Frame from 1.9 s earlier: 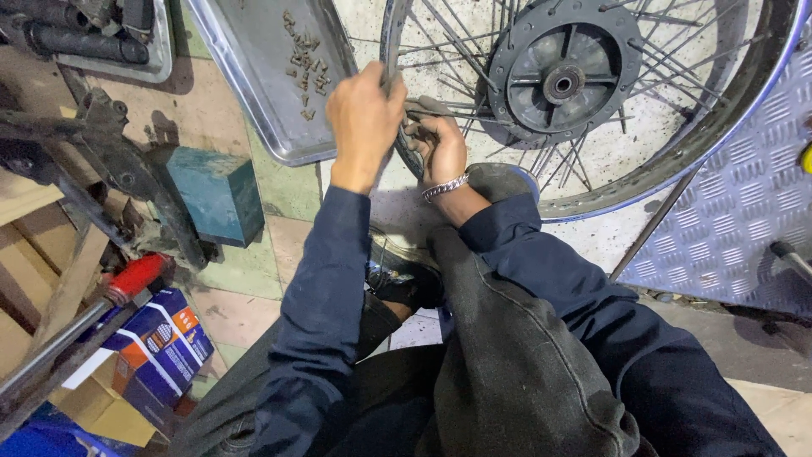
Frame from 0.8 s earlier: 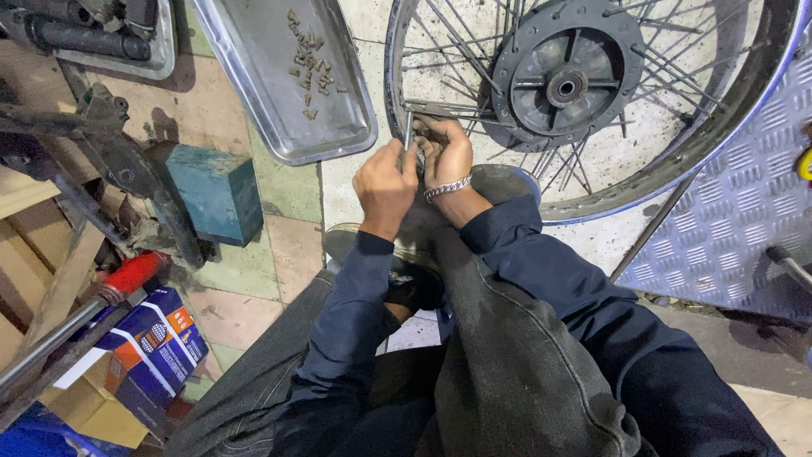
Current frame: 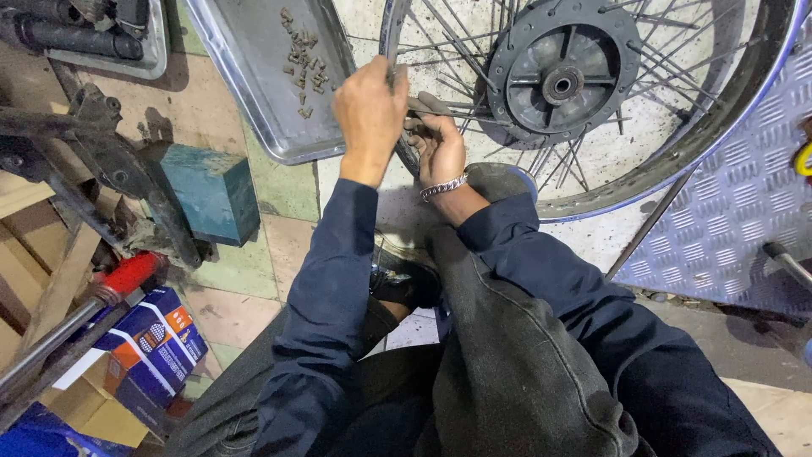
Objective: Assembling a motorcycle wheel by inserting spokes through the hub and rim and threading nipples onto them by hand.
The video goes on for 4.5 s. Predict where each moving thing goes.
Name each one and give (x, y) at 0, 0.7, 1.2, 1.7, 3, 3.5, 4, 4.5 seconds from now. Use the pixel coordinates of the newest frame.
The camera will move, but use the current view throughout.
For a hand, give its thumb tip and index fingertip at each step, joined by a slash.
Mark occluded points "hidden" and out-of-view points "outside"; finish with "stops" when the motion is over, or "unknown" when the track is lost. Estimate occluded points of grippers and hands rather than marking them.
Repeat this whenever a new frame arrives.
small metal spoke wrench: (401, 131) (401, 131) (399, 131) (405, 68) (404, 127) (401, 125) stops
left hand: (398, 67)/(389, 79) (406, 144)/(398, 156) (400, 139)/(393, 154) (408, 66)/(393, 73) (400, 142)/(401, 150) (342, 134)/(334, 145) (371, 155)/(362, 156) (317, 206)/(316, 200)
right hand: (430, 120)/(423, 95) (427, 120)/(424, 121) (428, 119)/(430, 117) (434, 122)/(426, 111) (430, 121)/(427, 116) (375, 190)/(372, 159) (371, 181)/(380, 167) (390, 144)/(398, 129)

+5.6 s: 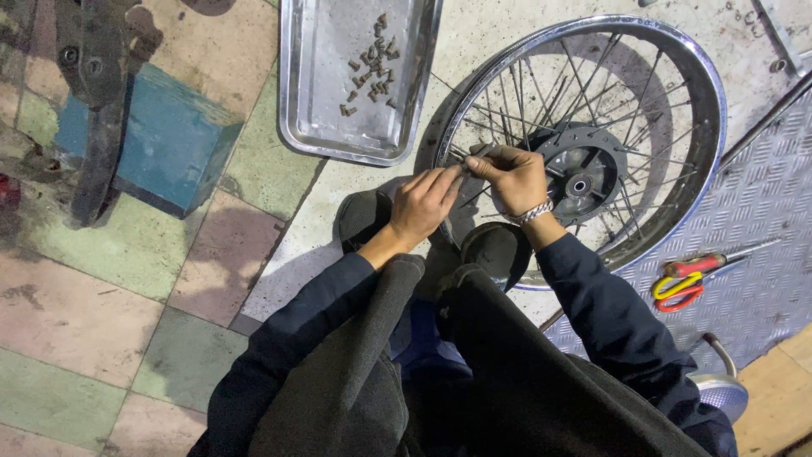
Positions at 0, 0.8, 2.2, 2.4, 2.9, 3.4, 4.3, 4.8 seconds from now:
small metal spoke wrench: (478, 155) (470, 150) (489, 127) (478, 132) (474, 138) (470, 142) (464, 134) (465, 124)
left hand: (456, 180)/(459, 169) (433, 201)/(436, 191) (425, 199)/(427, 193) (424, 198)/(428, 193) (426, 201)/(427, 196) (425, 190)/(429, 184) (513, 250)/(523, 220) (501, 309)/(513, 288)
right hand: (470, 163)/(479, 155) (459, 161)/(464, 142) (475, 132)/(483, 118) (464, 140)/(474, 122) (467, 145)/(471, 131) (462, 144)/(463, 139) (455, 141)/(462, 132) (459, 132)/(470, 136)

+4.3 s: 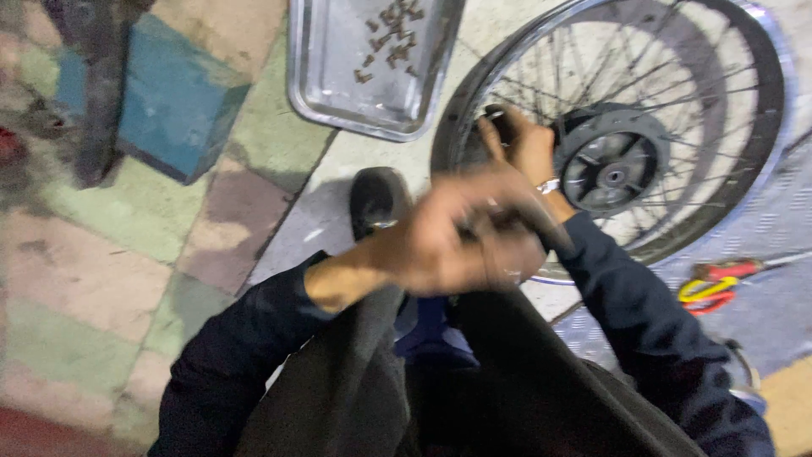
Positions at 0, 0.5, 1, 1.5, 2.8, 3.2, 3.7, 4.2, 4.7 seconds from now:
small metal spoke wrench: (492, 116) (495, 105) (492, 111) (489, 97) (495, 104) (485, 109) (480, 121) (482, 121) (479, 131)
left hand: (542, 256)/(557, 223) (520, 319)/(536, 298) (476, 184)/(496, 171) (431, 152)/(439, 146) (433, 179)/(434, 163) (432, 180)/(434, 165) stops
right hand: (482, 123)/(490, 114) (487, 114)/(498, 119) (485, 125)/(495, 120) (485, 104)/(489, 114) (484, 108)/(484, 119) (482, 122)/(487, 108) (476, 126)/(478, 111) (471, 124)/(477, 110) (473, 134)/(477, 119)

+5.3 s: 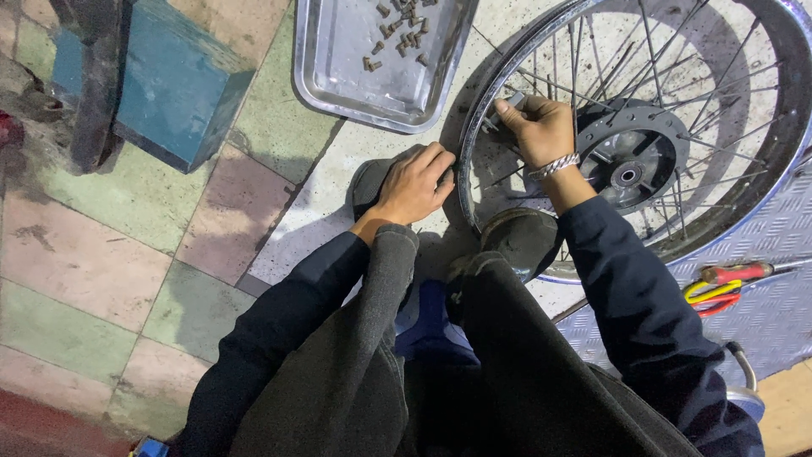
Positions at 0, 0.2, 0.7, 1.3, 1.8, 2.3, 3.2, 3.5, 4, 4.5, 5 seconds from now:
small metal spoke wrench: (514, 102) (514, 100) (519, 105) (487, 133) (520, 93) (486, 131) (512, 106) (490, 134) (516, 93) (512, 111) (509, 107)
left hand: (449, 169)/(451, 162) (450, 171)/(452, 163) (452, 170)/(452, 164) (451, 172)/(452, 165) (448, 170)/(451, 160) (449, 171)/(452, 160) (472, 174)/(465, 148) (475, 175)/(466, 152) stops
right hand: (497, 107)/(507, 114) (498, 96)/(511, 112) (506, 103)/(506, 104) (484, 136)/(483, 124) (513, 92)/(521, 91) (482, 138)/(484, 120) (503, 103)/(503, 102) (483, 135)/(485, 121) (505, 90)/(508, 95) (498, 110)/(501, 103) (496, 109)/(502, 102)

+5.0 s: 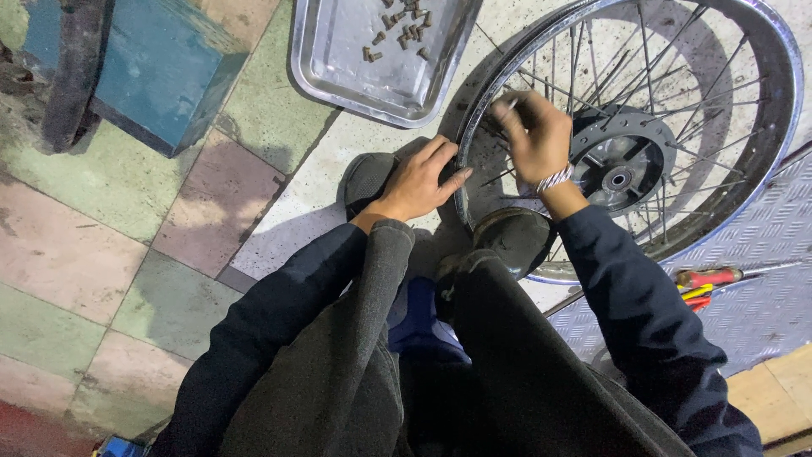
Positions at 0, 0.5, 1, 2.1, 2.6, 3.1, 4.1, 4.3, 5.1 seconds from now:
small metal spoke wrench: (509, 104) (515, 99) (486, 139) (510, 105) (528, 89) (494, 127) (518, 99) (496, 120) (512, 111)
left hand: (467, 170)/(459, 152) (468, 170)/(460, 151) (473, 167)/(471, 116) stops
right hand: (496, 106)/(502, 99) (504, 96)/(509, 92) (490, 139)/(484, 123) (497, 110)/(503, 99) (518, 90)/(522, 87) (497, 130)/(492, 116) (506, 98)/(511, 86) (497, 119)/(495, 108) (501, 112)/(508, 106)

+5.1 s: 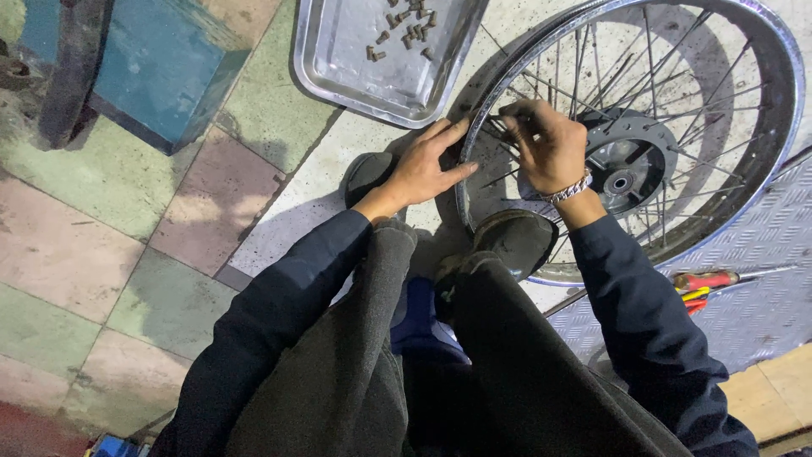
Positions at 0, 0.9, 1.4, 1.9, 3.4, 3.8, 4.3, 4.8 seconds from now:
small metal spoke wrench: (513, 117) (483, 141) (524, 89) (491, 128) (484, 132) (521, 85) (494, 125) (524, 87)
right hand: (502, 118)/(509, 112) (486, 142)/(481, 131) (514, 89)/(512, 96) (485, 128)/(487, 118) (486, 133)/(481, 119) (510, 86)/(512, 102) (487, 126)/(490, 114) (514, 89)/(513, 95)

